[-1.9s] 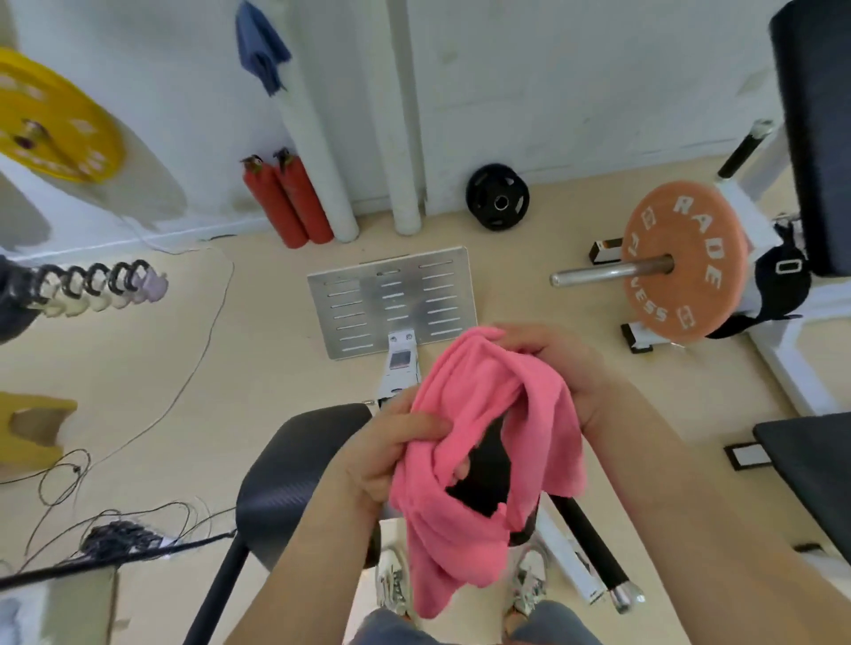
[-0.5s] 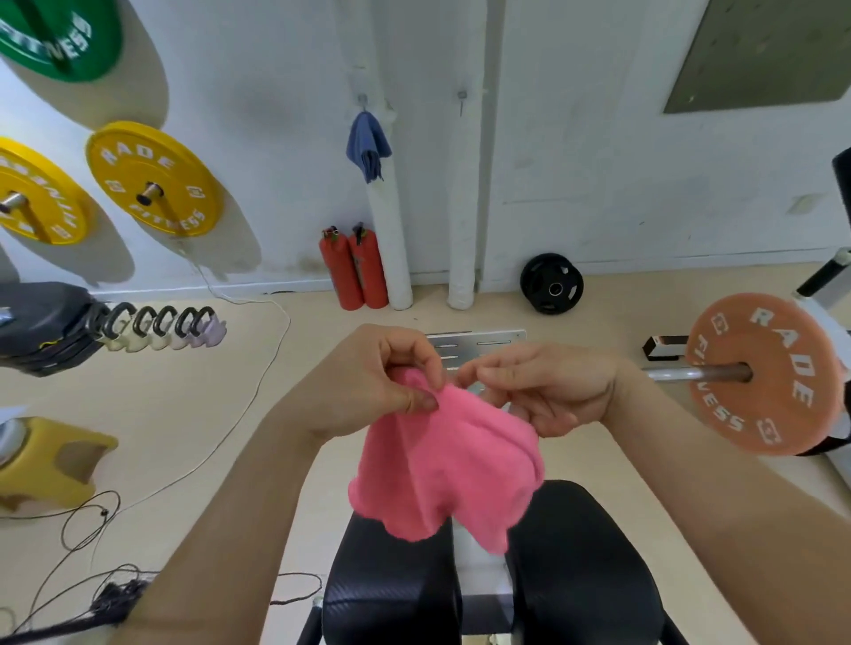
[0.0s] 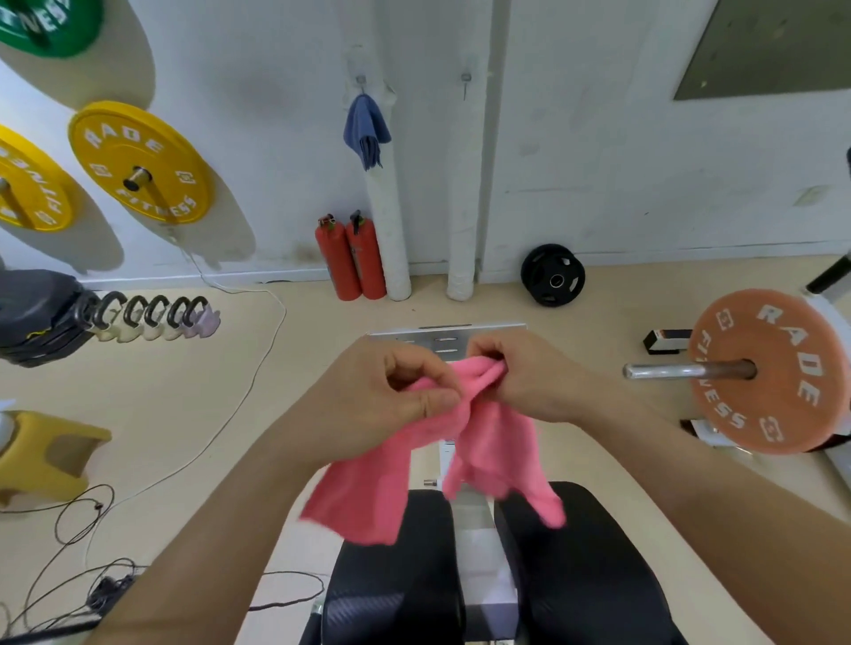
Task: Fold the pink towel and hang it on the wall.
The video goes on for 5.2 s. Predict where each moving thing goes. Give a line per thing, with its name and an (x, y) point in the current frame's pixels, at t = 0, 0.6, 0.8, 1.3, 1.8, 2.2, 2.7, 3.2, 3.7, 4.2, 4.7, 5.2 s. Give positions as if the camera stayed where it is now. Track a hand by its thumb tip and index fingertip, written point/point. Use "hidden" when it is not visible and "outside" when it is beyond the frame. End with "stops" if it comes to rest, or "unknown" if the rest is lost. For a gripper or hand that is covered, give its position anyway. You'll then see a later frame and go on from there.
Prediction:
pink towel: (445, 428) (426, 396) (456, 367) (443, 472) (460, 539) (465, 539) (469, 466) (510, 439) (545, 443) (511, 469) (511, 448) (504, 480)
left hand: (454, 398)/(468, 392) (348, 324)/(400, 302) (323, 318)/(362, 298) (349, 538)/(358, 529) (344, 564)/(332, 575) (349, 563)/(342, 562) (429, 405)/(446, 393) (512, 361)/(508, 387) (507, 362)/(523, 372) (482, 392)/(486, 351) (500, 388)/(540, 337) (493, 334)/(489, 353)
right hand: (480, 390)/(481, 384) (481, 374)/(484, 349) (509, 335)/(516, 315) (549, 515)/(552, 511) (554, 547)/(564, 563) (580, 542)/(574, 526) (523, 396)/(504, 391) (554, 314)/(542, 314) (568, 336)/(543, 333) (570, 340)/(560, 384) (524, 346)/(482, 361) (517, 351)/(480, 374)

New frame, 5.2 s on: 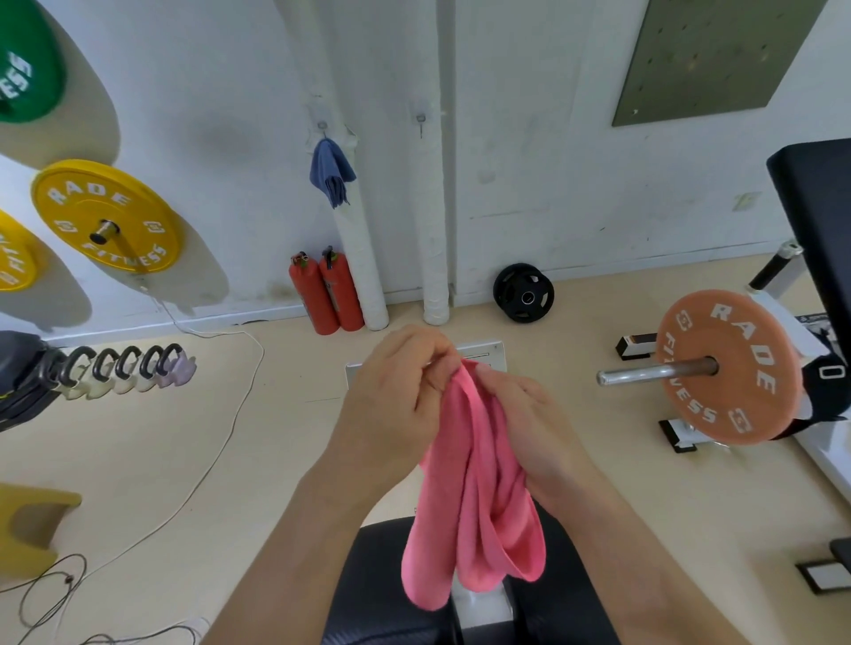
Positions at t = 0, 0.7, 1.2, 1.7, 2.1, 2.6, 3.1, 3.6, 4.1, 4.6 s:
pink towel: (472, 485) (480, 470) (446, 447) (462, 453) (451, 427) (425, 438) (412, 428) (406, 530) (406, 588) (403, 595)
left hand: (449, 350)/(449, 368) (459, 361)/(459, 364) (462, 360)/(462, 352) (419, 340)/(413, 326) (338, 377)/(334, 374) (314, 397)/(318, 379) (301, 412)/(319, 399) (304, 608)/(321, 597) outside (319, 644)/outside
right hand: (476, 365)/(443, 389) (472, 361)/(444, 358) (471, 389)/(450, 363) (502, 433)/(486, 439) (546, 417)/(548, 415) (535, 411)/(521, 396) (505, 383)/(494, 376) (520, 567)/(507, 551) (511, 628)/(497, 625) (503, 636)/(504, 634)

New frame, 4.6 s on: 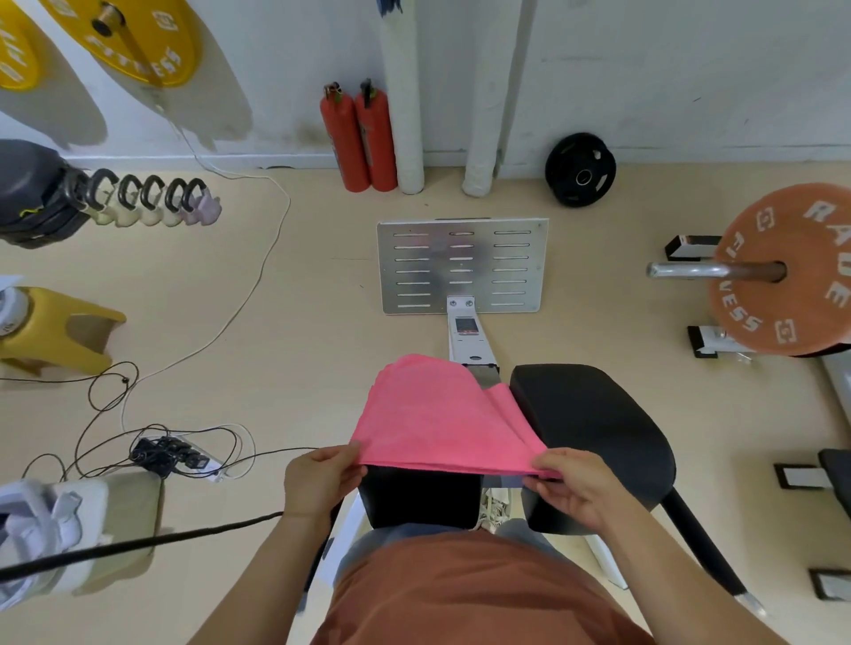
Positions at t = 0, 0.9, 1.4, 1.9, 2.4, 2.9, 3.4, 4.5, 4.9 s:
pink towel: (439, 420) (468, 391) (474, 279) (465, 310) (413, 263) (454, 304) (427, 262) (414, 444) (416, 469)
left hand: (360, 446)/(359, 454) (399, 363)/(398, 334) (441, 204)/(472, 181) (450, 202)/(461, 179) (371, 180)/(371, 161) (389, 222)/(397, 200) (359, 222)/(357, 200) (419, 505)/(443, 477) (394, 539)/(420, 543)
right hand: (529, 465)/(529, 464) (521, 345)/(523, 313) (473, 208)/(487, 167) (472, 202)/(477, 192) (515, 234)/(524, 251) (542, 280)/(541, 230) (496, 253)/(484, 247) (457, 443)/(451, 456) (430, 410)/(434, 408)

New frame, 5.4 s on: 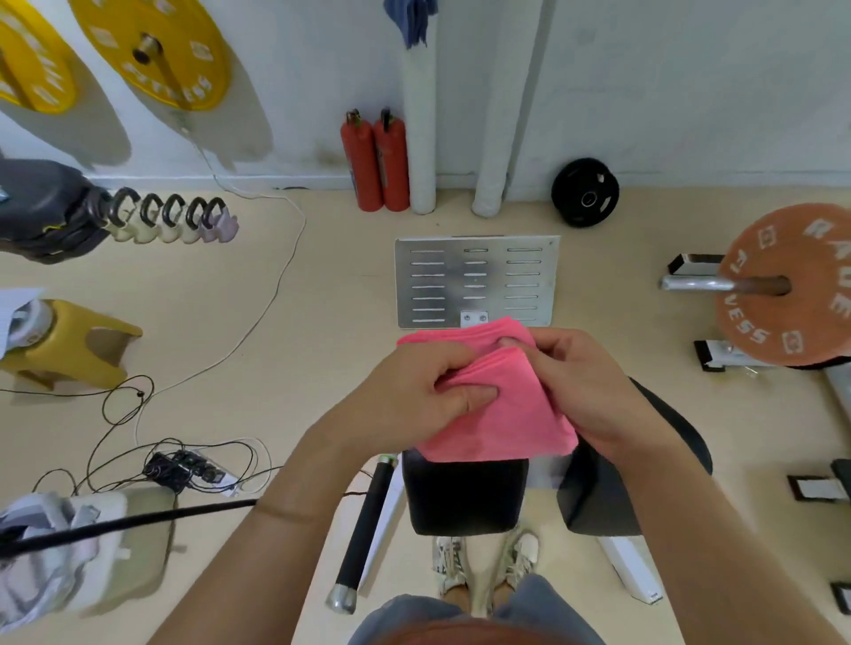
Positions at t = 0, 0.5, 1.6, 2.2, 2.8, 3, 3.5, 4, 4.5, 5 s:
pink towel: (499, 399) (619, 500) outside outside outside outside outside outside outside outside
left hand: (495, 389)/(492, 398) (600, 443)/(603, 429) outside outside outside outside outside outside outside outside
right hand: (501, 336)/(478, 343) (641, 420)/(583, 458) outside outside outside outside outside outside outside outside

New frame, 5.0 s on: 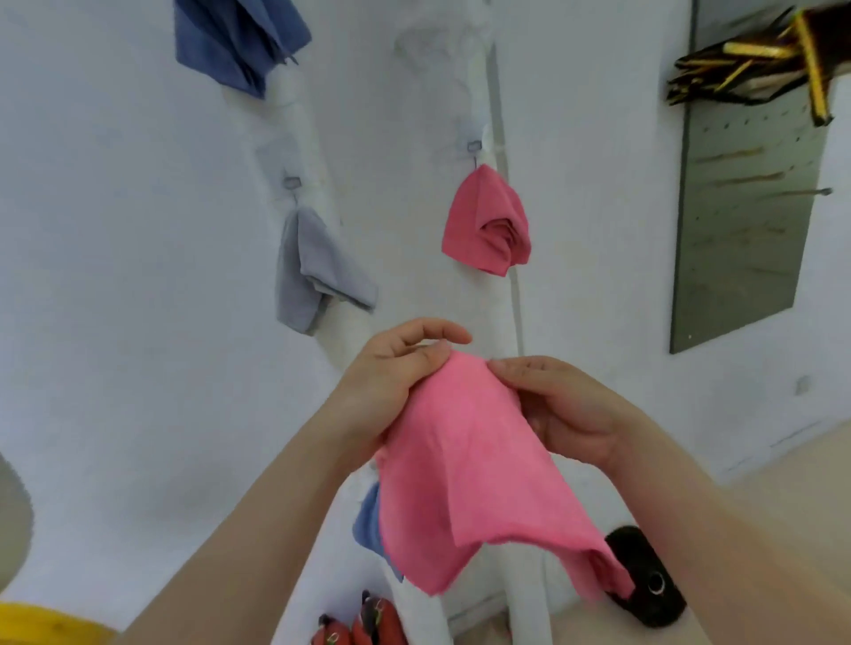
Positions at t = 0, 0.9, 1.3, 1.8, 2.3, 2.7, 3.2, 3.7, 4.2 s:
pink towel: (476, 472) (439, 75) (444, 12) outside (450, 6) outside (452, 10) (448, 13) (442, 3)
left hand: (449, 350)/(473, 345) outside outside outside outside outside outside outside (431, 3)/outside
right hand: (481, 368)/(463, 386) outside outside outside outside outside outside (445, 3)/outside outside

